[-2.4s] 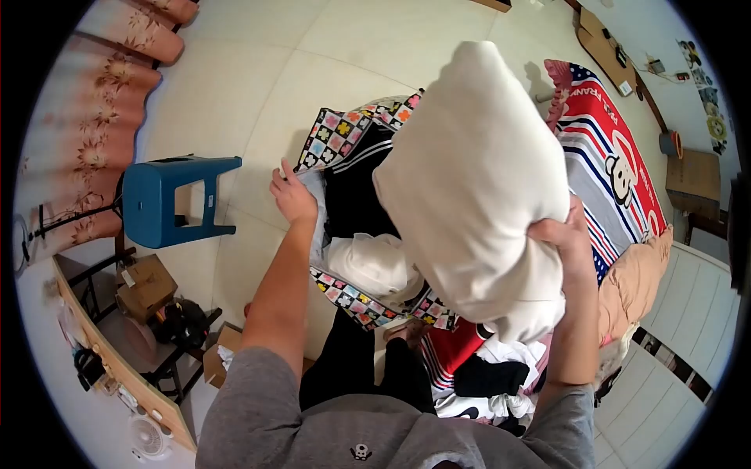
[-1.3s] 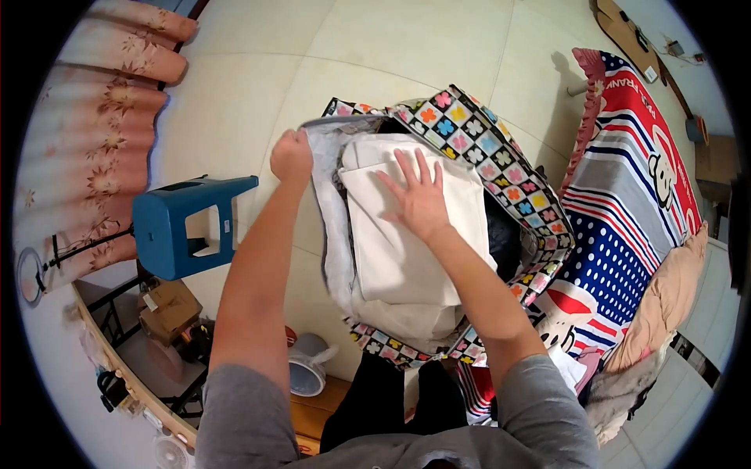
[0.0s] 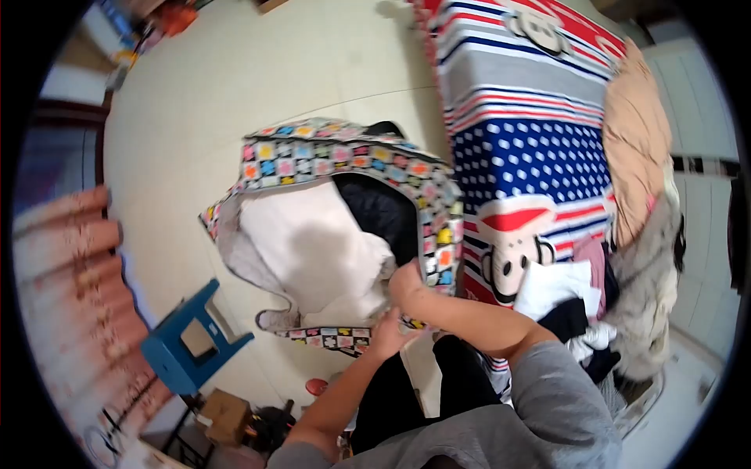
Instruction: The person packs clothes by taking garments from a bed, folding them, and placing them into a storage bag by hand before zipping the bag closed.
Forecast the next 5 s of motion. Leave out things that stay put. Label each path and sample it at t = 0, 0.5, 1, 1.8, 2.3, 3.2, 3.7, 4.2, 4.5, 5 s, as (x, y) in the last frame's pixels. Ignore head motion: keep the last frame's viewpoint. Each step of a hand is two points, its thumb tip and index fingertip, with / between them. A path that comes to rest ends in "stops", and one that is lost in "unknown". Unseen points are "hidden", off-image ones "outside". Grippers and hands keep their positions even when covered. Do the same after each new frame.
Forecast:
colorful patterned storage bag: (346, 229) (353, 235) (367, 241) stops
gray fur coat: (645, 287) (645, 287) (652, 309) (654, 362) (662, 383) (653, 357) (665, 291) stops
loose black garment: hidden (591, 372) (591, 372) (591, 372) (591, 372) (591, 372) (591, 372) (591, 372) (589, 363) (566, 383)
left hand: (417, 328)/(404, 316) (455, 345)/(437, 341) (472, 366)/(451, 361) (630, 371)/(628, 357) (646, 410)/(660, 391) (696, 329)/(684, 318) unknown
right hand: (404, 293)/(405, 286) (571, 334)/(580, 317) (628, 299)/(631, 301) (613, 411)/(620, 408) (639, 411)/(648, 410) (627, 366)/(626, 379) (649, 358)/(653, 357) (606, 401)/(616, 401) (605, 380)/(621, 371) (571, 402)/(574, 400)

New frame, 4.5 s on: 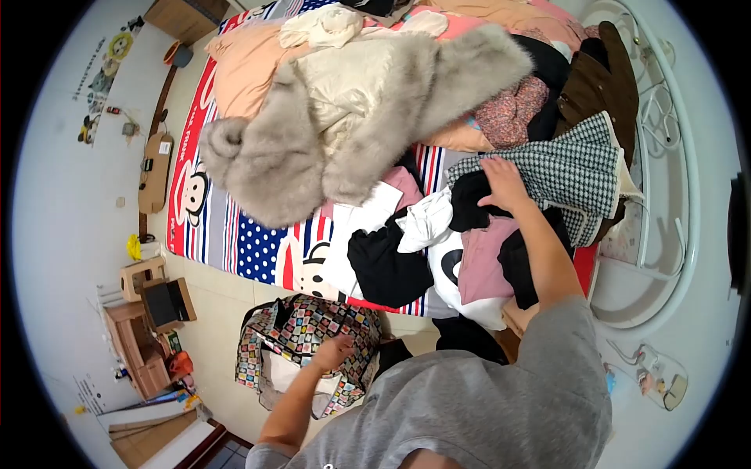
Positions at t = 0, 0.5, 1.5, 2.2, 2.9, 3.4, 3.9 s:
colorful patterned storage bag: (305, 348) (305, 348) (305, 348) (305, 348) (291, 372) (308, 355) (294, 360)
loose black garment: (472, 199) (494, 233) (571, 137) (231, 388) (251, 397) (256, 390) (323, 371)
left hand: (354, 353)/(352, 341) (376, 328)/(374, 320) (381, 309)/(383, 298) (250, 455)/(211, 420) (298, 419)/(292, 422) (344, 394)/(336, 383) (344, 391)/(345, 391)
right hand: (486, 198)/(487, 162) (488, 264)/(483, 261) (622, 171)/(610, 143) (194, 444)/(163, 412) (242, 429)/(231, 419) (263, 411)/(255, 407) (333, 373)/(335, 365)

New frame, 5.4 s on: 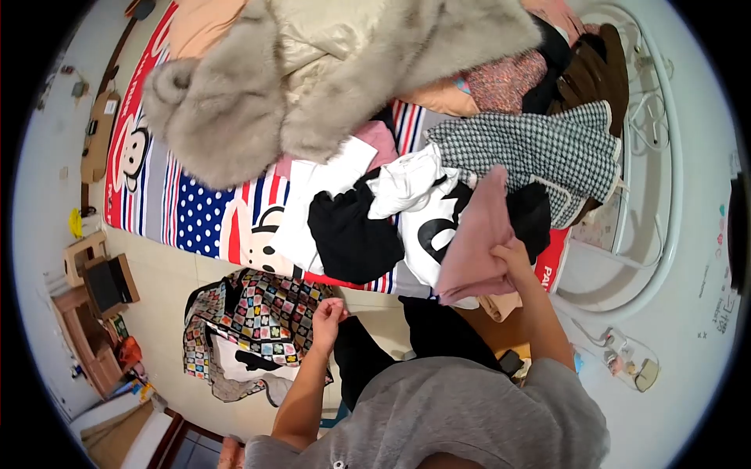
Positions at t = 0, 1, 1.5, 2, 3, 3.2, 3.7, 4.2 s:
colorful patterned storage bag: (252, 328) (241, 356) (248, 346) (248, 337) (258, 327) stops
pink folded garment: (479, 240) (261, 371) (256, 347) (263, 334) (261, 351) stops
black folded garment: (530, 219) (530, 219) (530, 219) (530, 219) (510, 227) (505, 225) (498, 234) (280, 309)
left hand: (340, 302)/(343, 301) (263, 388)/(261, 384) (262, 366)/(256, 360) (284, 340)/(272, 327) (341, 332)/(336, 331) (359, 329)/(354, 327) (368, 324)/(362, 323) (293, 355)/(300, 357)
right hand: (491, 254)/(491, 231) (255, 368)/(247, 359) (277, 349)/(279, 344) (274, 359)/(276, 356) (531, 245)/(556, 234) (527, 227)/(550, 208) (521, 247)/(535, 228) (309, 342)/(303, 287)

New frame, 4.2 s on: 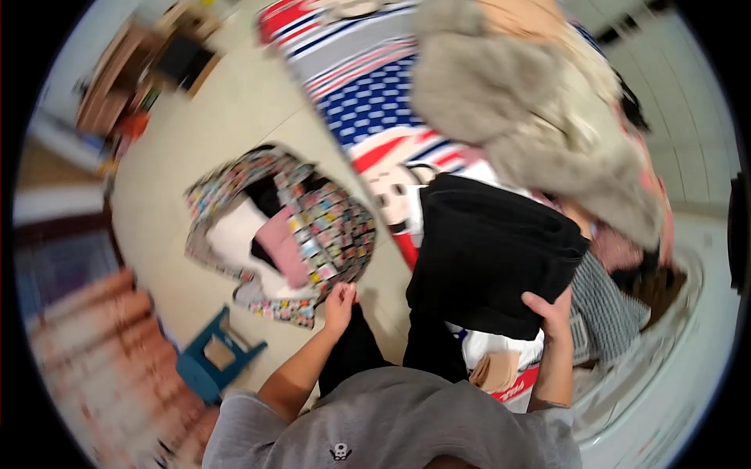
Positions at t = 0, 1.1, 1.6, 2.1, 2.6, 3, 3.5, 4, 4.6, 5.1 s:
colorful patterned storage bag: (284, 231) (264, 232) (259, 224) (276, 227) (300, 225) (300, 225) (300, 225) (300, 225) (300, 225) (257, 232)
black folded garment: (495, 256) (212, 244) (228, 226) (235, 226) stops
peach folded garment: (495, 371) (495, 371) (495, 371) (495, 371) (495, 371) (495, 371) (495, 371) (508, 371) (470, 287) (275, 245)
left hand: (352, 286)/(353, 294) (225, 312)/(231, 319) (228, 296)/(232, 306) (241, 284)/(246, 292) (407, 276)/(397, 286) (461, 297)/(450, 300) (484, 309)/(474, 310) (491, 313)/(480, 314) (415, 250)/(416, 255) (304, 307)/(294, 289)
right hand: (525, 297)/(539, 259) (213, 226)/(202, 206) (244, 235)/(229, 222) (298, 266)/(297, 261) (492, 304)/(503, 300) (502, 329)/(521, 335) (494, 370)/(473, 376) (512, 380)/(504, 374) (503, 310)/(500, 275) (271, 250)/(279, 234)

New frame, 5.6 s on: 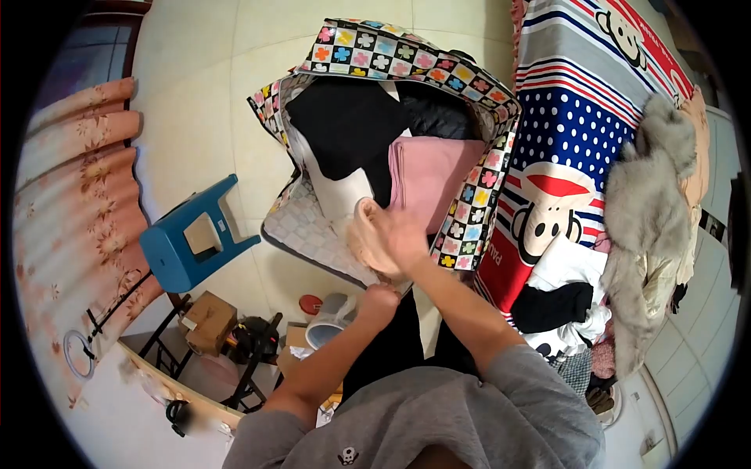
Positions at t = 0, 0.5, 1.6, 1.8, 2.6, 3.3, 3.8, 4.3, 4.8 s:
colorful patterned storage bag: (385, 152) (400, 161) (381, 141) stops
peach folded garment: (371, 238) (397, 241) (388, 245) stops
white sweatshirt with black R: (552, 344) (552, 344) (521, 367) (523, 367) (568, 462) hidden (610, 461) outside (601, 423)
left hand: (395, 300)/(391, 300) (392, 293)/(390, 292) (540, 365)/(539, 358) (541, 365)/(540, 358) (578, 390)/(576, 386) unknown
right hand: (390, 232)/(384, 216) (436, 277)/(429, 271) (500, 381)/(491, 367) (508, 381)/(504, 367) outside unknown

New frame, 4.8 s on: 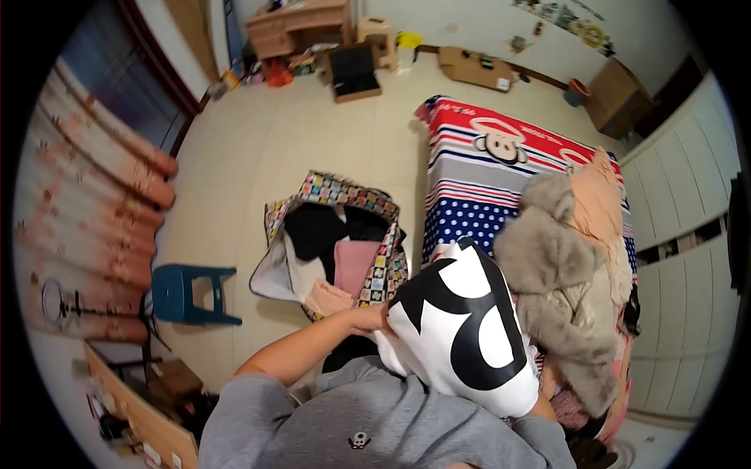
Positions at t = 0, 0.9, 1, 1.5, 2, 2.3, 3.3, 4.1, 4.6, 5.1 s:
colorful patterned storage bag: (332, 244) (332, 244) (332, 244) (332, 244) (348, 240) (363, 251) (330, 254) stops
white sweatshirt with black R: (460, 328) (324, 240) (320, 233) (337, 240) (343, 236) (339, 230) (356, 224) stops
white garment with black trim: (517, 371) (517, 371) (517, 371) (517, 371) (517, 371) (517, 371) (517, 376) (506, 333) (370, 282) (326, 246)
left hand: (402, 339)/(415, 311) (304, 251)/(295, 240) (311, 245)/(300, 233) (343, 259)/(347, 231) (349, 257)/(354, 235) (359, 258)/(361, 249) (520, 371)/(540, 354) (553, 343)/(548, 337) (378, 297)/(376, 282) (317, 258)/(309, 238)
right hand: (491, 304)/(464, 300) (357, 230)/(363, 221) (327, 229)/(327, 213) (347, 252)/(360, 236) (368, 270)/(367, 265) (372, 288)/(373, 287) (460, 447)/(454, 451) (528, 382)/(527, 371) (418, 310)/(408, 300) (350, 256)/(355, 244)

